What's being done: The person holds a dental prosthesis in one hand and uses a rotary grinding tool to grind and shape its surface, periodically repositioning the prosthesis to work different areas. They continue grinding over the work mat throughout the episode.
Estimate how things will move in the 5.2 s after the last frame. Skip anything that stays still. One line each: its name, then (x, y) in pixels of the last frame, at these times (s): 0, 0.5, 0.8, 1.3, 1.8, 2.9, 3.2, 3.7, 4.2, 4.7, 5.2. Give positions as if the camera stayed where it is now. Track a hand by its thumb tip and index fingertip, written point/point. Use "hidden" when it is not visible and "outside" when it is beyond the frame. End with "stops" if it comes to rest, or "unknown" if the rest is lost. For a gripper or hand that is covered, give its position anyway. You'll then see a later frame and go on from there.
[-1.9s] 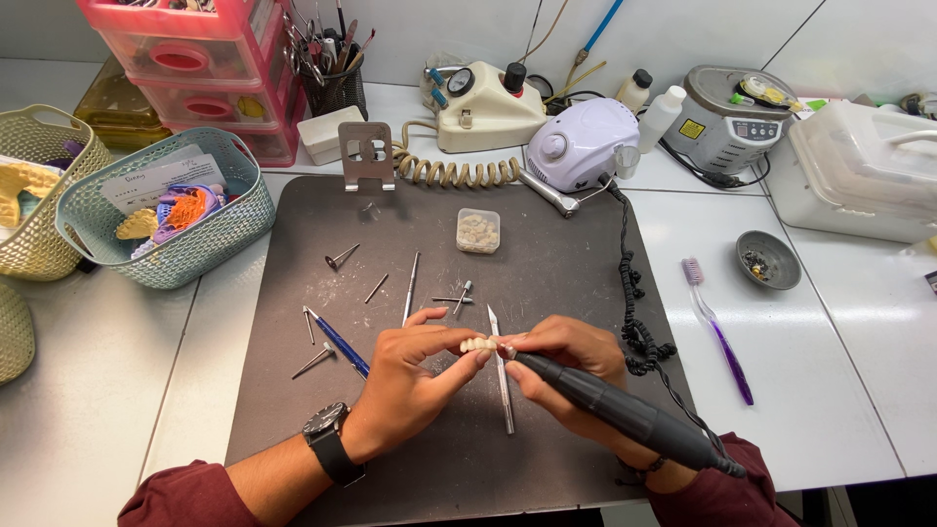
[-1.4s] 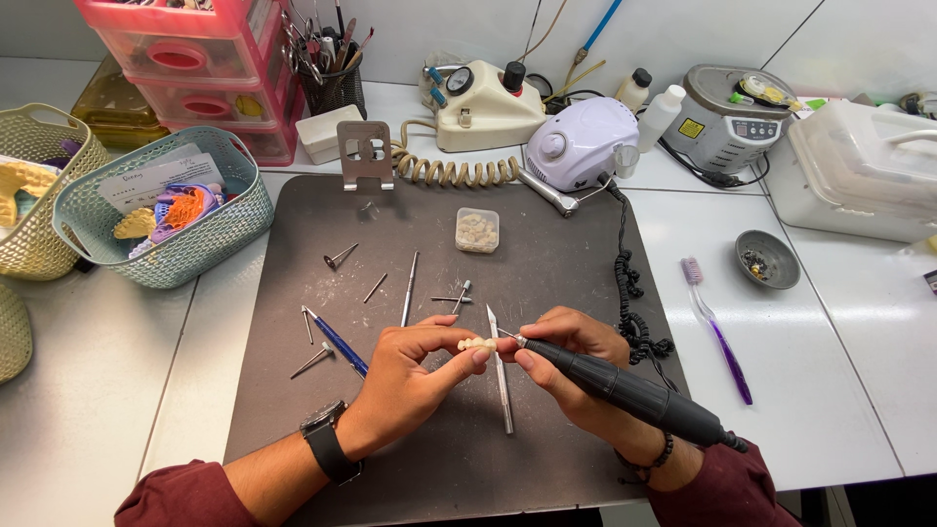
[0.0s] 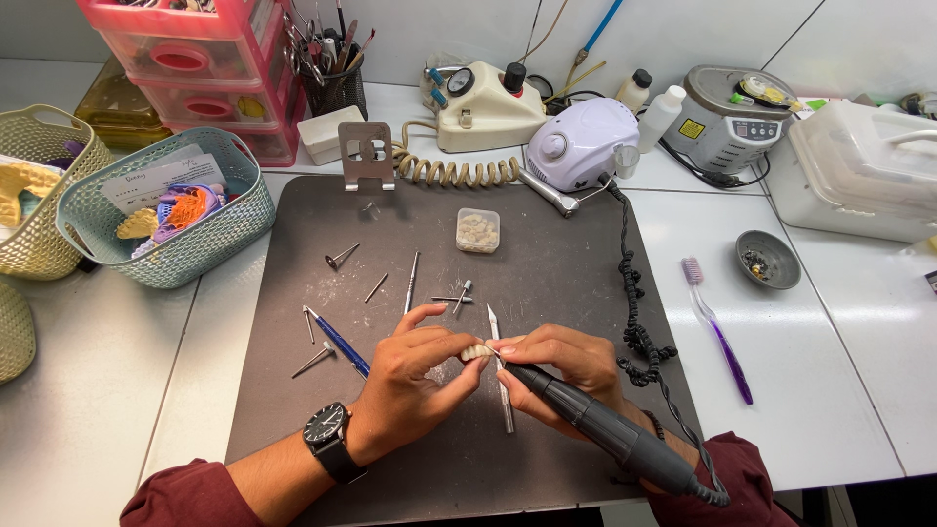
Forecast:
black corded rotary grinding handpiece: (597, 420) (603, 414) (600, 414) (623, 393) (606, 412) (600, 415) (604, 397) (599, 405) (592, 405) stops
right hand: (503, 378)/(505, 354) (508, 373)/(509, 347) (505, 375)/(505, 349) (523, 359)/(523, 341) (512, 370)/(514, 345) (507, 375)/(508, 350) (515, 349)/(518, 319) (513, 355)/(515, 322) stops

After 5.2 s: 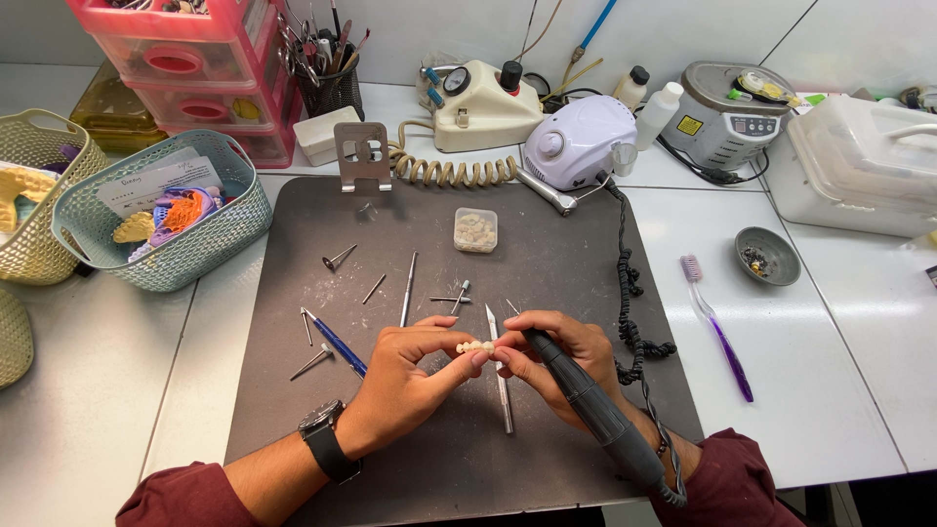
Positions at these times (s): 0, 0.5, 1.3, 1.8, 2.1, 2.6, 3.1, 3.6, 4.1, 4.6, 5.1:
black corded rotary grinding handpiece: (591, 403) (590, 404) (577, 400) (583, 410) (613, 403) (598, 414) stops
right hand: (506, 356)/(508, 323) (506, 355)/(507, 322) (497, 355)/(497, 321) (502, 357)/(503, 319) (510, 369)/(509, 345) (502, 372)/(502, 345) stops

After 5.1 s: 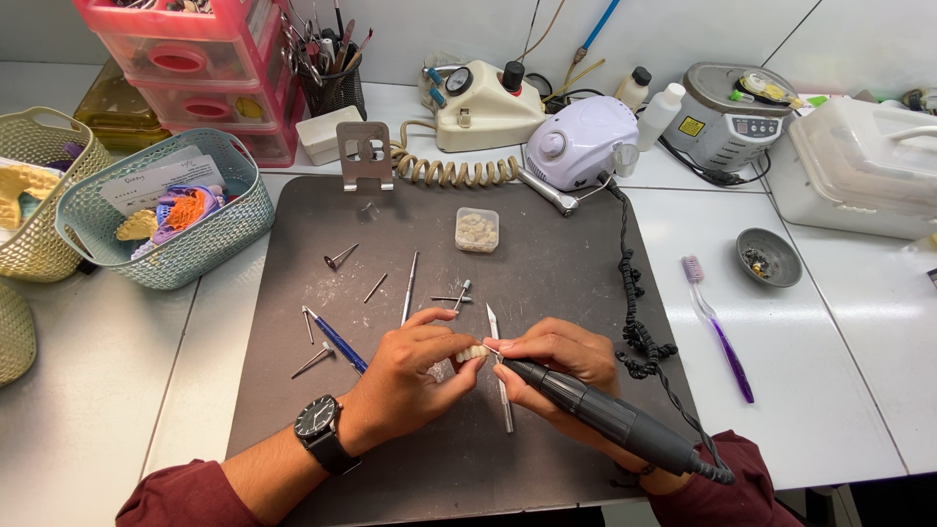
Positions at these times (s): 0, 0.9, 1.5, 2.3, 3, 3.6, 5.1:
ivory dental bridge prosthesis: (471, 353) (472, 348) (473, 352) (472, 352) (472, 353) (471, 353) (480, 336)
black corded rotary grinding handpiece: (599, 411) (620, 394) (606, 400) (592, 426) (595, 422) (592, 422) (586, 387)
right hand: (501, 373)/(499, 345) (519, 353)/(522, 336) (507, 368)/(507, 347) (495, 379)/(501, 352) (498, 374)/(505, 350) (496, 380)/(500, 352) (501, 345)/(511, 308)

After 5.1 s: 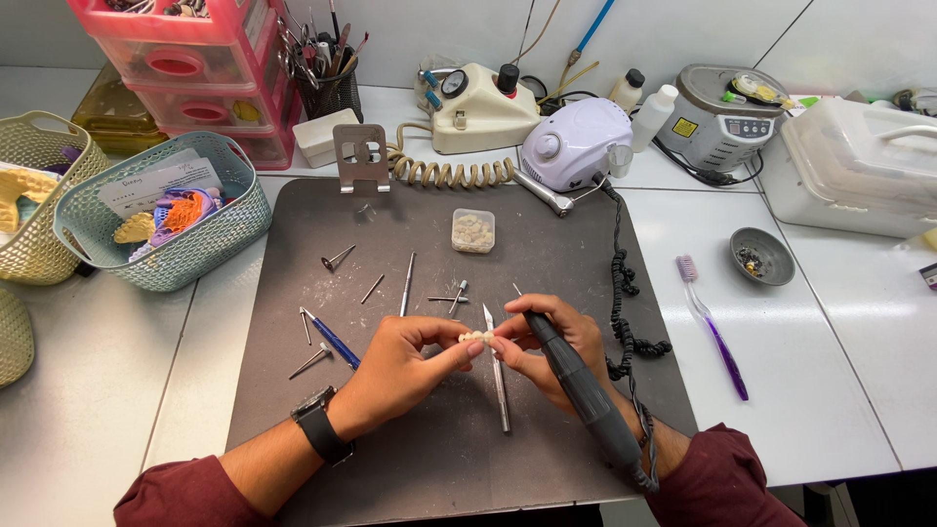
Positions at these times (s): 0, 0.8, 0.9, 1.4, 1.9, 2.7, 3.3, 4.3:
ivory dental bridge prosthesis: (477, 337) (471, 304) (472, 307) (474, 331) stops
black corded rotary grinding handpiece: (583, 386) (557, 354) (559, 358) (575, 400) (596, 390) (579, 408) stops
left hand: (475, 347)/(478, 342) (458, 317)/(461, 306) (463, 320)/(466, 308) (475, 344)/(479, 325) (471, 338)/(471, 330) stops
right hand: (499, 345)/(508, 309) (492, 311)/(499, 280) (492, 314)/(501, 282) (500, 348)/(508, 306) (503, 350)/(506, 326) (491, 363)/(496, 337) stops

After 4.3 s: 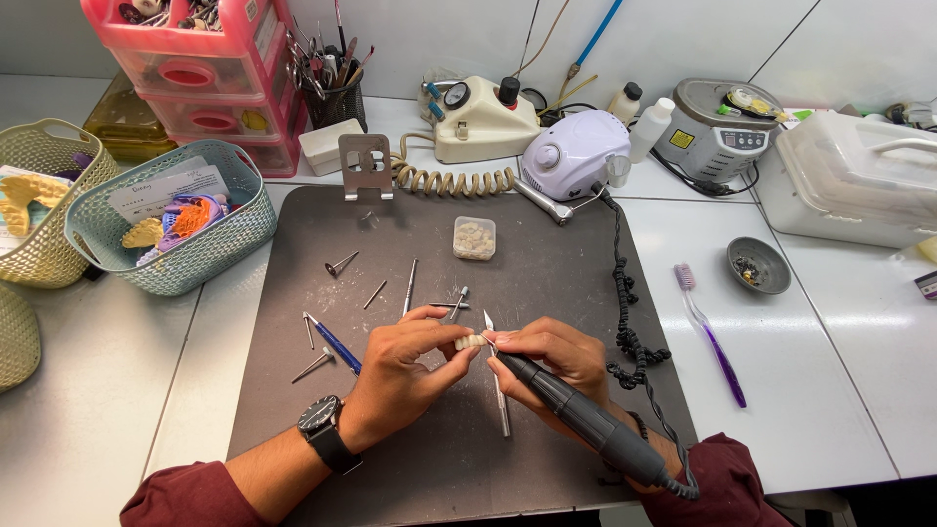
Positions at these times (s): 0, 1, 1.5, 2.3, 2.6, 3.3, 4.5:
black corded rotary grinding handpiece: (580, 413) (580, 407) (574, 414) (612, 373) (605, 389) (580, 421) (600, 397)
right hand: (494, 368)/(497, 341) (496, 361)/(501, 335) (489, 367)/(495, 340) (518, 343)/(517, 328) (510, 355)/(511, 339) (491, 373)/(499, 351) (519, 341)/(519, 311)

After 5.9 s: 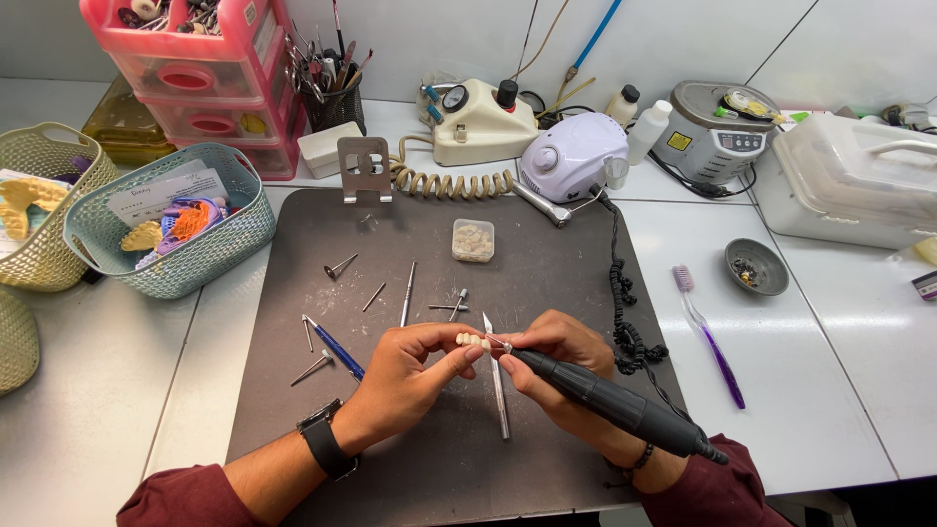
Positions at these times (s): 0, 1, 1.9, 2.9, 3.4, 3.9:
black corded rotary grinding handpiece: (606, 398) (589, 405) (592, 408) (585, 396) (581, 393) (579, 402)
right hand: (506, 358)/(510, 343) (498, 367)/(502, 347) (500, 367)/(506, 348) (505, 349)/(508, 316) stops

